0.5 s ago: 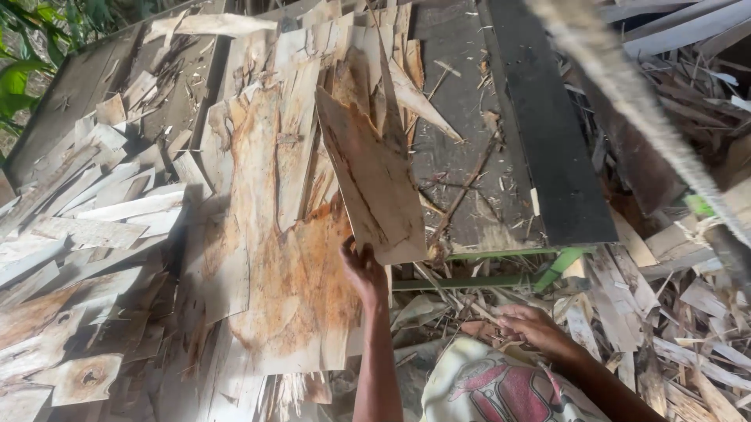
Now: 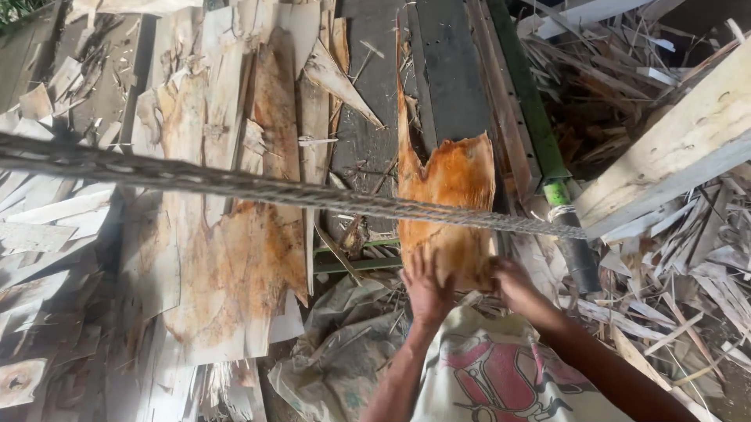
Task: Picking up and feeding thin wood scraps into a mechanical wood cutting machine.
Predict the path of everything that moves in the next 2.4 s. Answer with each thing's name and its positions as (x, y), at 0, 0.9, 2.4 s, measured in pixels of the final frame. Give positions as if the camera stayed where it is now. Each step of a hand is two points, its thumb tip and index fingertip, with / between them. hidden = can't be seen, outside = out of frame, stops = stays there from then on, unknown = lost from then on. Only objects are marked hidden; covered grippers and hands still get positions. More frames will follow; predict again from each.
orange-stained wood veneer piece: (446, 202) (469, 138) (450, 137)
left hand: (452, 274)/(432, 247) (448, 183)/(444, 175) (442, 189)/(435, 187)
right hand: (486, 259)/(480, 259) (571, 253)/(574, 231) (563, 257)/(561, 244)

